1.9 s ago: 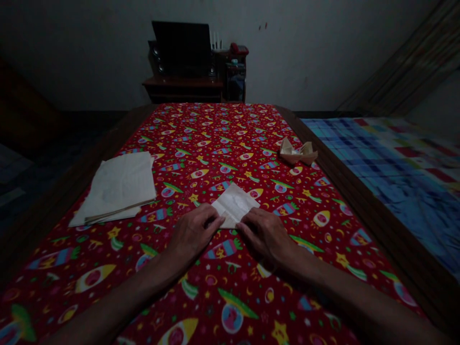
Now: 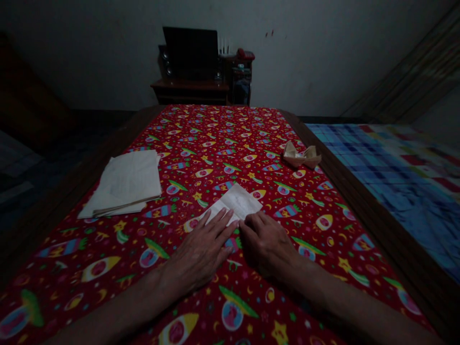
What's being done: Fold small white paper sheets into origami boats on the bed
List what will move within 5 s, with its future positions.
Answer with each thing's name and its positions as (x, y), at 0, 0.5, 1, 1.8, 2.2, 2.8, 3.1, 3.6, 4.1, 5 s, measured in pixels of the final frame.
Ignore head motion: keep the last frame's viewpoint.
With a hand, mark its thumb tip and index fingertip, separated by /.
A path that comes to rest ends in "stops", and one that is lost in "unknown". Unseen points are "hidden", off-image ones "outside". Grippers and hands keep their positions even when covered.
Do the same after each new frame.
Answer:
left hand: (232, 248)/(240, 225) (211, 244)/(224, 225) (220, 242)/(233, 228) (218, 224)/(233, 218) (214, 231)/(231, 219) (214, 231)/(232, 220) (214, 231)/(232, 219) (215, 234)/(235, 221) (209, 240)/(236, 224) (206, 245)/(235, 227)
right hand: (249, 238)/(242, 232) (253, 243)/(247, 238) (252, 227)/(248, 220) (255, 244)/(244, 234) (253, 235)/(240, 226) (240, 213)/(245, 219) (241, 210)/(246, 217) (240, 210)/(246, 216) (240, 210)/(247, 214) (250, 252)/(242, 222)

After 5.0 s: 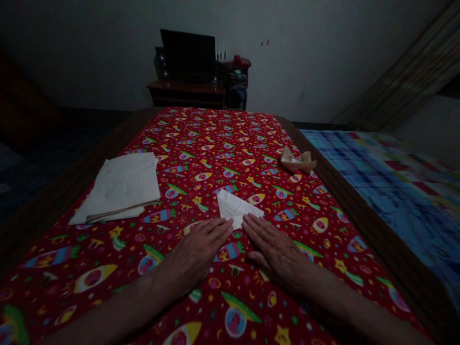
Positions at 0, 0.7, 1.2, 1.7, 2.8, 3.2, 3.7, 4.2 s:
left hand: (207, 250)/(236, 231) (206, 260)/(235, 241) (231, 217)/(234, 209) (229, 211)/(237, 198) (229, 212)/(234, 195) (228, 211)/(235, 192) (227, 206)/(230, 196) (225, 201)/(224, 203)
right hand: (250, 256)/(242, 226) (237, 247)/(230, 218) (247, 219)/(248, 210) (252, 218)/(257, 209) (254, 215)/(254, 214) (252, 200)/(250, 203) (244, 209)/(245, 202) (247, 204)/(248, 207)

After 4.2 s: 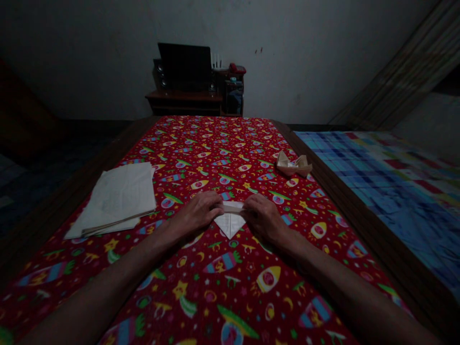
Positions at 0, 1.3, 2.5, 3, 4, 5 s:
small white folded paper sheet: (230, 218) (231, 217) (232, 203) (231, 221) (233, 216) (229, 217)
left hand: (221, 209)/(220, 211) (212, 238)/(221, 219) (214, 203)/(218, 203) (217, 235)/(217, 234) (219, 228)/(232, 218) (196, 247)/(220, 229)
right hand: (243, 212)/(244, 214) (252, 231)/(246, 227) (253, 206)/(250, 209) (248, 231)/(248, 233) (248, 217)/(255, 223) (252, 249)/(244, 225)

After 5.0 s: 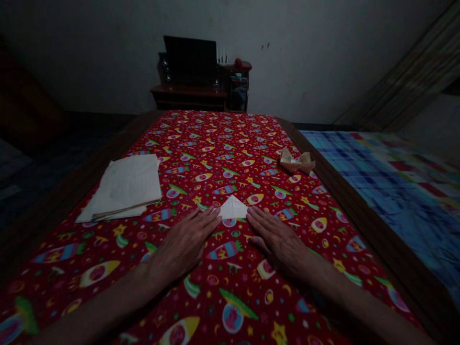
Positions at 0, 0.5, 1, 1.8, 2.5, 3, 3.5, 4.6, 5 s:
small white folded paper sheet: (232, 209) (226, 209) (225, 209) (227, 202) (232, 196) (232, 204) (239, 209) (232, 219) (229, 218)
left hand: (200, 236)/(223, 220) (196, 220)/(211, 215) (206, 215)/(214, 197) (226, 207)/(214, 183) (236, 204)/(236, 193) (226, 203)/(227, 180) (230, 208)/(238, 185) (227, 226)/(230, 221) (223, 228)/(222, 228)
right hand: (253, 240)/(247, 217) (236, 220)/(234, 221) (237, 220)/(237, 222) (238, 216)/(232, 215) (240, 208)/(235, 211) (244, 198)/(238, 200) (244, 210)/(238, 204) (243, 217)/(240, 215) (237, 224)/(234, 222)

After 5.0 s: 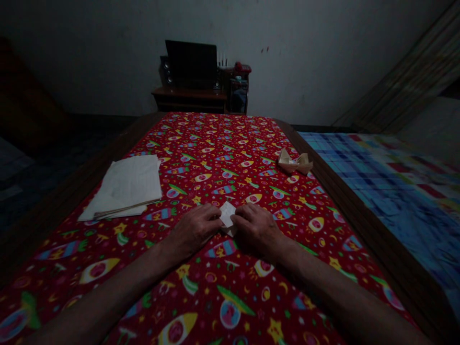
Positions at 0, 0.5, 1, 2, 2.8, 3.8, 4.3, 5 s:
left hand: (222, 227)/(221, 228) (218, 216)/(216, 221) (215, 213)/(212, 218) (202, 231)/(224, 215) (223, 212)/(216, 217) (222, 210)/(223, 206) (217, 226)/(226, 228) (221, 228)/(222, 217)
right hand: (236, 223)/(232, 221) (239, 214)/(239, 219) (237, 210)/(244, 214) (248, 233)/(231, 218) (244, 225)/(238, 224) (236, 208)/(234, 207) (238, 215)/(235, 218) (235, 225)/(226, 220)

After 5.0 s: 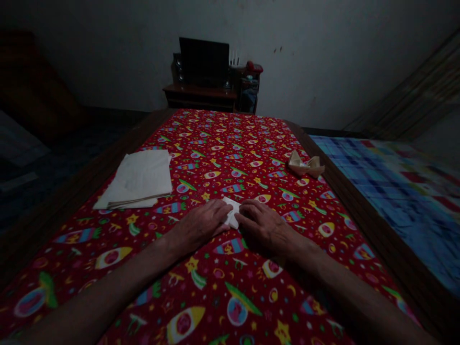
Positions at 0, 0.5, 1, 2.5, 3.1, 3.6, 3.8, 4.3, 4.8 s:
small white folded paper sheet: (231, 213) (228, 206) (226, 206) (229, 205) (227, 206) (228, 206) (227, 207) (222, 207) (232, 200)
left hand: (229, 226)/(231, 215) (221, 215)/(219, 220) (218, 209)/(213, 215) (208, 226)/(230, 207) (207, 226)/(233, 210) (201, 230)/(226, 214) (196, 231)/(220, 217) (199, 218)/(217, 207) (229, 202)/(231, 201)
right hand: (244, 224)/(235, 218) (239, 210)/(239, 213) (236, 205)/(240, 209) (236, 203)/(241, 203) (244, 220)/(231, 208) (245, 220)/(237, 208) (245, 219)/(237, 210) (234, 214)/(229, 211) (238, 207)/(232, 203)

